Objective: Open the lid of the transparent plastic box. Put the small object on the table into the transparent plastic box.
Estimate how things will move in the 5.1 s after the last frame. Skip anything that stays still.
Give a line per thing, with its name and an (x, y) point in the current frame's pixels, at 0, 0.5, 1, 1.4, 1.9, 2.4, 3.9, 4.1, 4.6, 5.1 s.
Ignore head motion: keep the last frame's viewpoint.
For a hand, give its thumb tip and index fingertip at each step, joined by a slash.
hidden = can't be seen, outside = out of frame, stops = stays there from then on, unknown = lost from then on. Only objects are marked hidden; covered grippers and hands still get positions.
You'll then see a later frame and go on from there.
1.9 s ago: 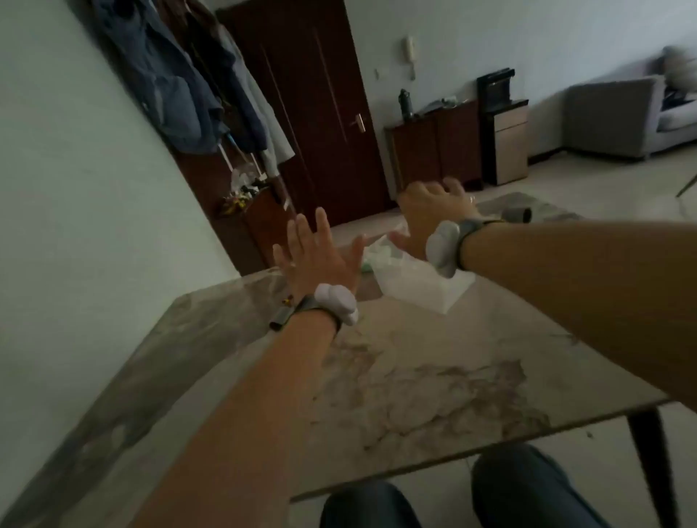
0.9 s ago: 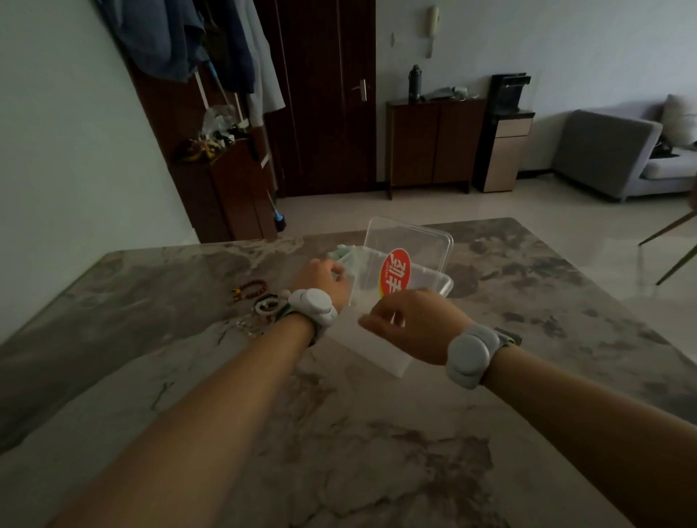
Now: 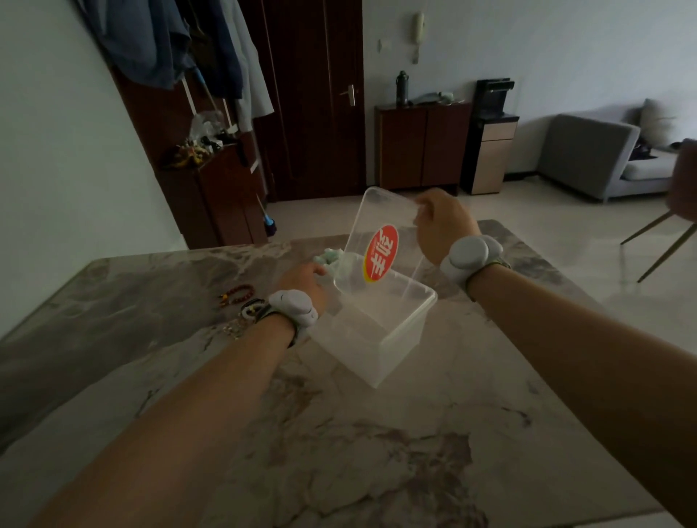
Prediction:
transparent plastic box: (370, 321) (368, 316) (369, 317) (369, 317) (363, 319) (362, 317) (356, 309) stops
clear lid with red label: (383, 248) (437, 229) (452, 295) (447, 296) (451, 300) stops
beige large-bead hair tie: hidden hidden hidden hidden (277, 311) (277, 311) (329, 250) (354, 280) (350, 299) (331, 311)
left hand: (315, 277)/(321, 276) (313, 280)/(307, 275) (316, 279)/(306, 273) (315, 274)/(305, 277) (297, 301)/(306, 293) (266, 326)/(277, 318) (324, 254)/(320, 246) (352, 284)/(349, 275) (355, 293)/(349, 297) (341, 275)/(341, 279)
right hand: (426, 203)/(417, 198) (463, 238)/(485, 216) (462, 315)/(468, 309) (452, 296)/(448, 306) (421, 301)/(413, 285) (416, 289)/(405, 267) (415, 285)/(401, 273) stops

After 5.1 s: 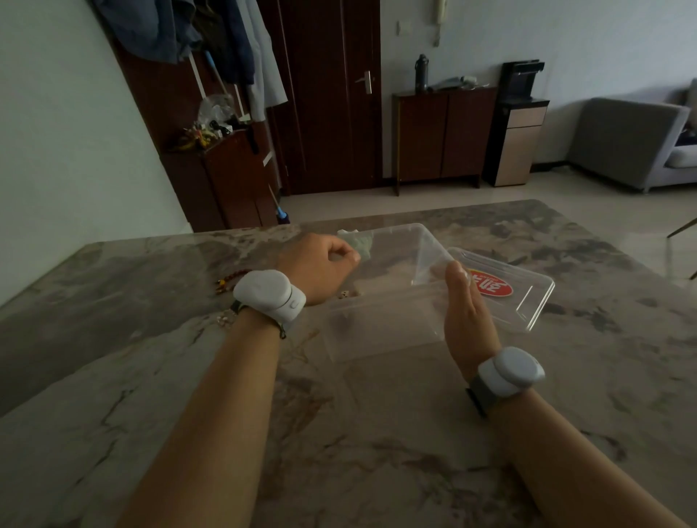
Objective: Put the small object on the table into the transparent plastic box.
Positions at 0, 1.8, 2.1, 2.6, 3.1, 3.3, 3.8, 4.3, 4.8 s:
white coil hair tie: hidden (268, 281) (270, 272) (316, 212) (353, 281) (351, 289) (353, 307) (355, 335) (355, 335)
left hand: (358, 251)/(358, 257) (261, 280)/(260, 283) (270, 263)/(266, 286) (297, 197)/(300, 198) (358, 263)/(356, 258) (356, 274)/(355, 269) (356, 290)/(353, 290) (337, 249)/(341, 253) (252, 280)/(259, 285)

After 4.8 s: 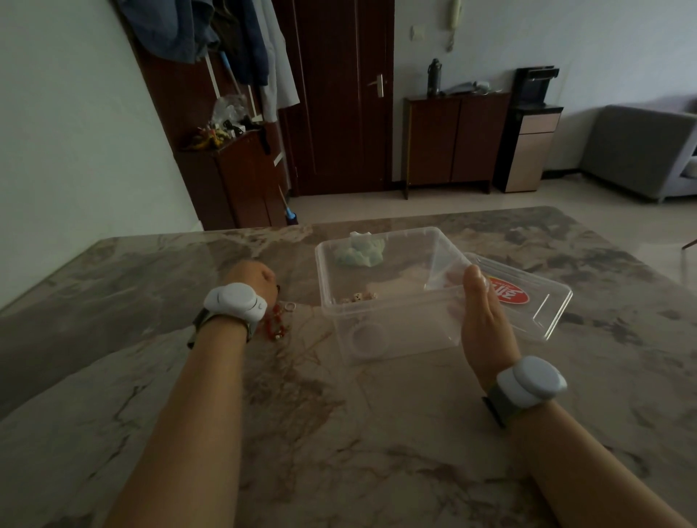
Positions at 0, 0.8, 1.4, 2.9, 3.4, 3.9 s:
gold coil hair tie: hidden (275, 291) (287, 293) (395, 223) (420, 292) (400, 325)
left hand: (266, 279)/(272, 285) (274, 293)/(277, 292) (273, 289)/(277, 282) (392, 221)/(395, 220) (424, 271)/(422, 283) (413, 263)/(420, 264)

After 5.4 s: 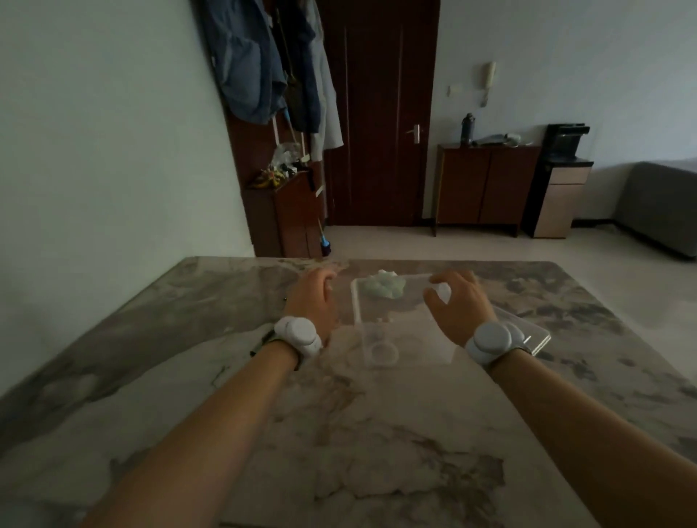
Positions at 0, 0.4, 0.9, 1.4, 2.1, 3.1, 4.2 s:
red cord bracelet: (324, 337) (324, 337) (324, 337) (322, 338) (323, 339) hidden (412, 300)
thin pale beaded bracelet: (302, 335) (302, 335) (291, 331) (294, 334) (303, 334) hidden (400, 303)
left hand: (328, 280)/(333, 277) (287, 333)/(290, 331) (303, 338)/(301, 336) (301, 338)/(298, 343) (298, 333)/(300, 331) (317, 301)/(319, 300) (403, 279)/(408, 275)
right hand: (427, 290)/(432, 280) (315, 309)/(315, 315) (324, 348)/(327, 335) (315, 343)/(323, 351) (326, 341)/(329, 342) (330, 320)/(324, 317) (418, 280)/(416, 275)

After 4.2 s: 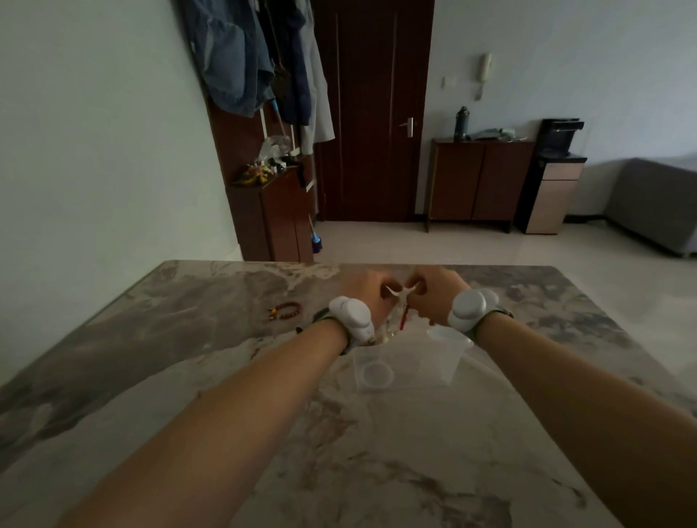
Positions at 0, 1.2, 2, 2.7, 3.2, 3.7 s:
red cord bracelet: (404, 316) (418, 337) (415, 335) (420, 337) (418, 346) (418, 346)
thin pale beaded bracelet: (391, 321) (406, 337) (405, 336) (408, 334) (404, 346) (404, 346)
left hand: (394, 294)/(400, 289) (402, 322)/(401, 319) (391, 333)/(385, 310) (397, 316)/(398, 315) stops
right hand: (410, 296)/(408, 289) (412, 313)/(408, 311) (417, 308)/(405, 302) (418, 311)/(405, 306) (418, 307)/(404, 308) (418, 325)/(408, 322)

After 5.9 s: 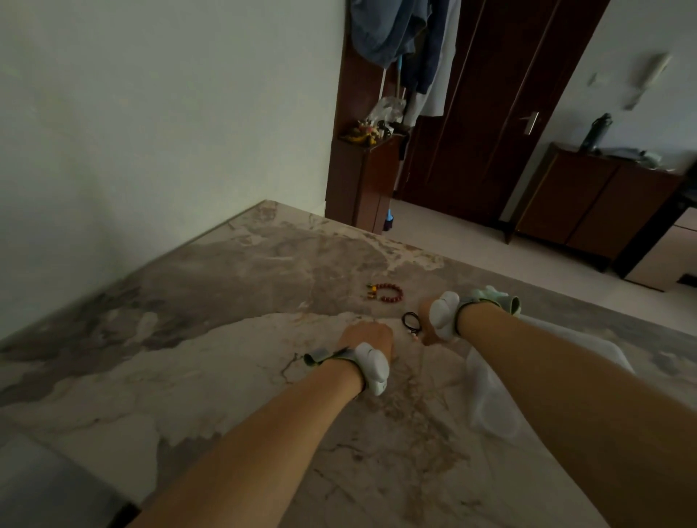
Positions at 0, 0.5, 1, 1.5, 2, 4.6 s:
thin pink hair tie: hidden (450, 310) (561, 342) (602, 404) (591, 428) hidden
left hand: (386, 344)/(382, 347) (414, 309)/(411, 311) (540, 334)/(535, 331) (595, 397)/(586, 402) (581, 389)/(576, 385) (405, 323)/(402, 331)

